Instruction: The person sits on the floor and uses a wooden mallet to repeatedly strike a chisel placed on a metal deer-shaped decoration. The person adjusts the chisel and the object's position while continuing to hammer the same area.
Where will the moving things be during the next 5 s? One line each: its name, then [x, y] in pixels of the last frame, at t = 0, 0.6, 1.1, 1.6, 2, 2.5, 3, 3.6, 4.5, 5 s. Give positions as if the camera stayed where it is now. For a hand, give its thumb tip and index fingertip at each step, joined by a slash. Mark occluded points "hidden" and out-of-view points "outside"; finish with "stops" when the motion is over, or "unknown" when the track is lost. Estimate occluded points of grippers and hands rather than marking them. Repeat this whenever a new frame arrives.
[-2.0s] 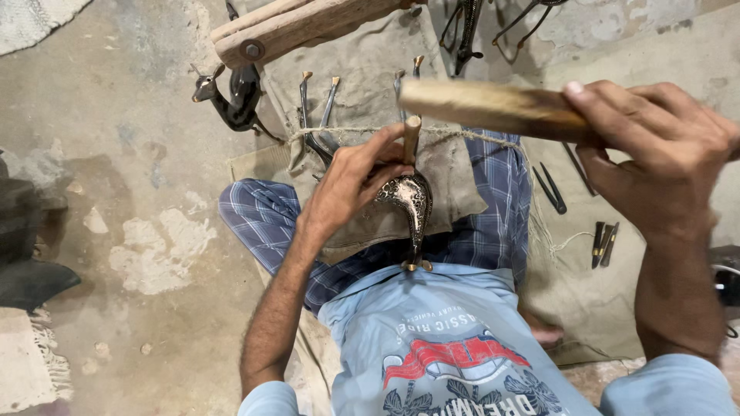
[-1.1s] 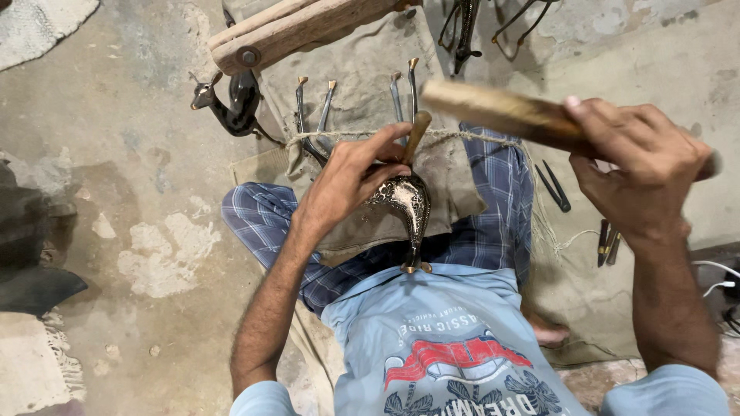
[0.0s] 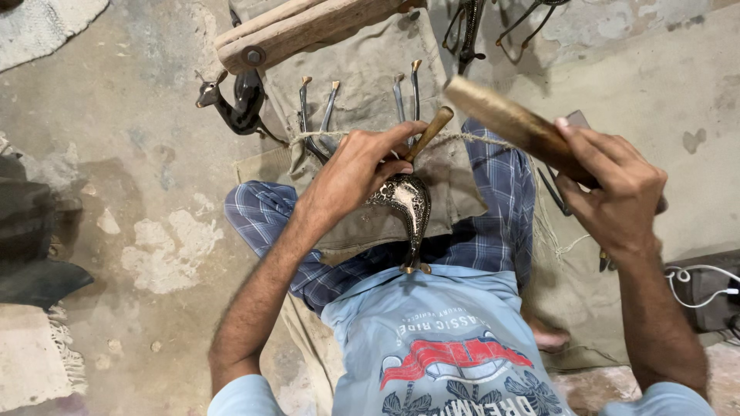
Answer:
wooden mallet stick: [549, 144] [543, 145] [526, 156] [531, 149] [522, 150] [529, 140] [538, 127] [529, 131] [522, 124] [523, 104]
brass-colored chisel: [428, 134] [429, 136] [429, 137] [429, 137] [427, 136] [422, 138] [418, 136] [410, 135] [400, 137] [393, 135]
left hand: [410, 171]/[425, 128] [412, 169]/[427, 129] [408, 172]/[426, 133] [409, 171]/[425, 128] [404, 171]/[422, 129] [404, 171]/[420, 127] [401, 171]/[417, 127] [395, 171]/[410, 122] [387, 173]/[398, 124] [381, 171]/[389, 124]
right hand: [556, 162]/[560, 123] [544, 188]/[554, 144] [544, 186]/[545, 138] [543, 187]/[551, 134] [538, 188]/[542, 137] [540, 185]/[549, 130] [533, 178]/[556, 123] [544, 170]/[550, 120] [549, 160]/[548, 109] [543, 153]/[551, 101]

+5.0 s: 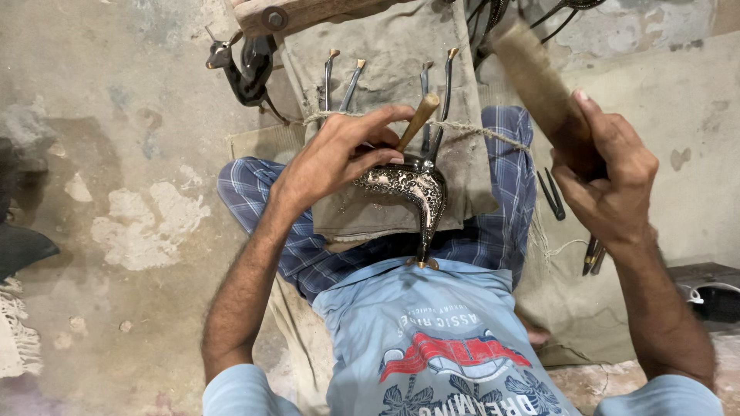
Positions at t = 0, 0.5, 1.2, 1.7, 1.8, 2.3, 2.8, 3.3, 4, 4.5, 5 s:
wooden mallet stick: [552, 104] [546, 119] [550, 135] [541, 142] [542, 127] [528, 137] [521, 145] [518, 138] [534, 117] [539, 72] [521, 65]
brass-colored chisel: [417, 122] [414, 125] [414, 132] [417, 137] [417, 135] [418, 131] [420, 129] [413, 126] [400, 116] [387, 114] [374, 108]
left hand: [401, 158]/[415, 110] [398, 158]/[410, 110] [393, 162]/[411, 115] [395, 164]/[416, 119] [393, 164]/[414, 122] [395, 162]/[416, 117] [382, 155]/[414, 108] [391, 154]/[406, 103] [385, 152]/[391, 102] [376, 147]/[381, 97] [369, 144]/[367, 96]
right hand: [562, 156]/[584, 104] [558, 156]/[563, 115] [559, 143]/[555, 114] [561, 155]/[549, 114] [558, 162]/[572, 113] [541, 173]/[548, 129] [536, 175]/[539, 128] [535, 162]/[540, 122] [561, 138]/[545, 95] [573, 111]/[566, 59] [576, 89]/[540, 36]

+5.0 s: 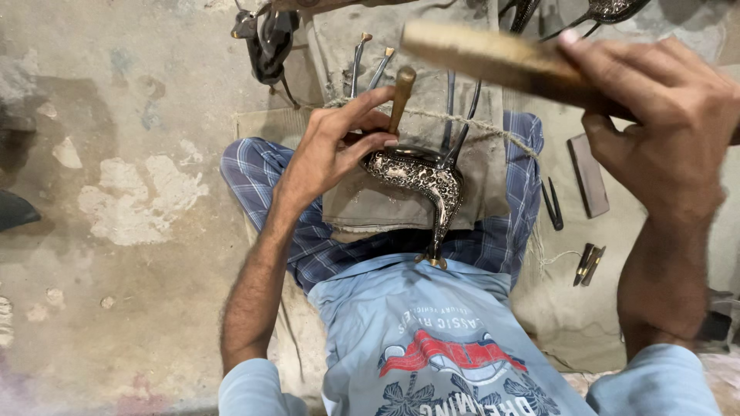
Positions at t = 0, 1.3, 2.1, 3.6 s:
wooden mallet stick: [555, 75] [549, 28] [541, 45] outside
brass-colored chisel: [400, 101] [385, 89] [373, 86] [350, 79]
left hand: [389, 136]/[396, 88] [383, 131]/[379, 80] [377, 125]/[366, 74] [366, 115]/[344, 68]
right hand: [602, 105]/[583, 49] [588, 66]/outside [585, 61]/[548, 9] [548, 21]/outside

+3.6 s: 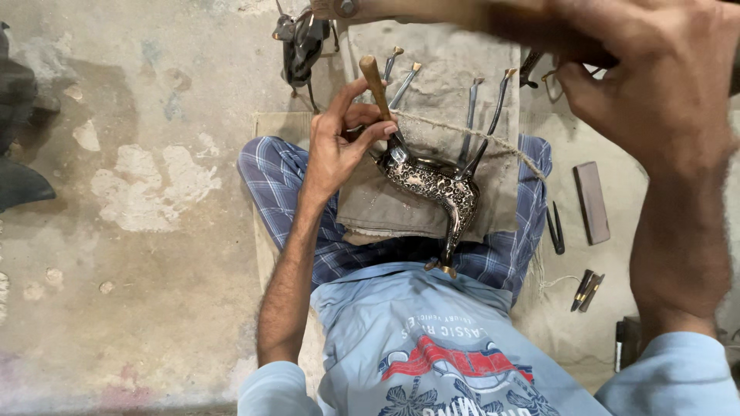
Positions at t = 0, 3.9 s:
wooden mallet stick: [520, 23] [423, 7]
brass-colored chisel: [377, 90] [356, 98]
left hand: [388, 125]/[373, 79] [383, 128]/[348, 90]
right hand: [571, 52]/[546, 7] outside

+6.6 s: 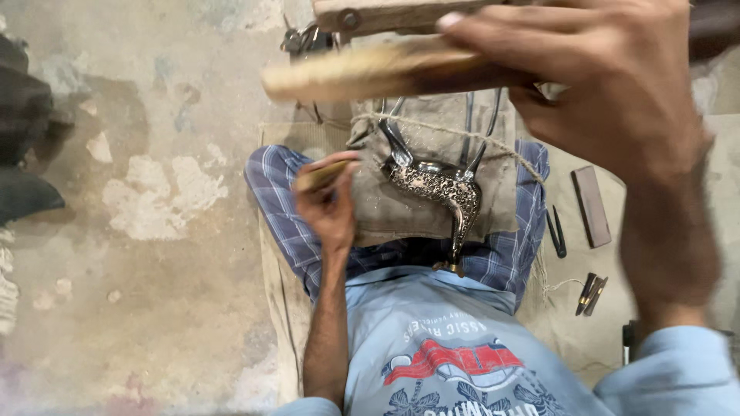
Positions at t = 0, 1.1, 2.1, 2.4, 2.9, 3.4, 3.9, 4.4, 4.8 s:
wooden mallet stick: [486, 64] [599, 258] stops
brass-colored chisel: [325, 173] [453, 228] [452, 232] [373, 225] [354, 259] [406, 255] [392, 253] [403, 145] [401, 117]
engraved metal deer figurine: [436, 185] [466, 149] [483, 160] [473, 135] [415, 162] [473, 171] [498, 172] stops
twine rope: [453, 131] [466, 91] [508, 88] [508, 62] [415, 85] [475, 96] [488, 111] [520, 109] [510, 118]
left hand: [353, 167]/[329, 158] [489, 236]/[460, 229] [482, 222]/[473, 239] [380, 198]/[421, 215] [327, 236]/[337, 240] [402, 239]/[426, 250] [411, 251]/[414, 266] [410, 135]/[416, 112] [414, 118]/[412, 101]
right hand: [520, 72]/[482, 30] [544, 146]/[548, 132] [609, 104]/[594, 89] [602, 96]/[580, 76] [460, 101]/[452, 68] [519, 110]/[513, 64] [548, 121]/[541, 107] [617, 113]/[607, 119] [561, 141]/[554, 146]

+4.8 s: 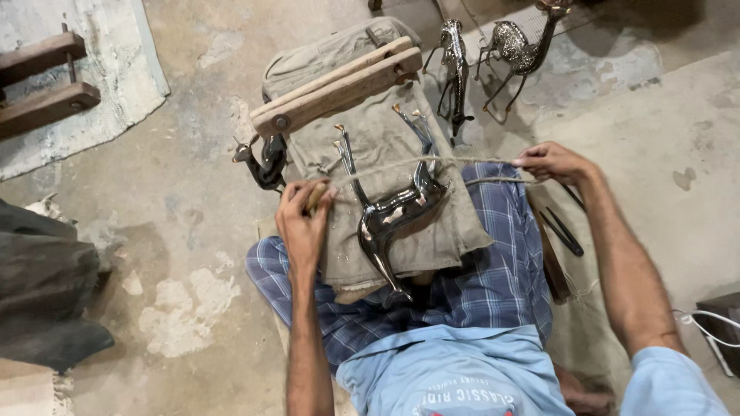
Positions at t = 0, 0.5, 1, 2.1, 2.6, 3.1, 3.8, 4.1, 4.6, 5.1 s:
brass-colored chisel: [316, 196] [381, 315] [424, 298] [361, 215] [406, 206] [409, 213] [410, 215] [412, 217] [416, 220] [417, 220]
engraved metal deer figurine: [400, 211] [400, 200] [416, 191] [419, 183] [425, 190] [427, 191] [431, 192] stops
black metal divider: [563, 232] [563, 232] [563, 232] [577, 165] [474, 173] [463, 174] [487, 168] [461, 177] [458, 177] [452, 175]
left hand: [328, 193]/[322, 180] [392, 316]/[388, 311] [433, 295]/[428, 300] [391, 217]/[373, 185] [431, 224]/[426, 165] [435, 229]/[433, 174] [438, 225]/[430, 168] [435, 228]/[433, 174] stops
right hand: [510, 159]/[509, 166] [513, 151]/[496, 146] [534, 203]/[522, 201] [573, 179]/[577, 159] [488, 178]/[474, 166] [478, 181]/[465, 166] [492, 182]/[489, 161] [479, 187]/[473, 171] [480, 191]/[467, 175] [484, 191]/[465, 175]

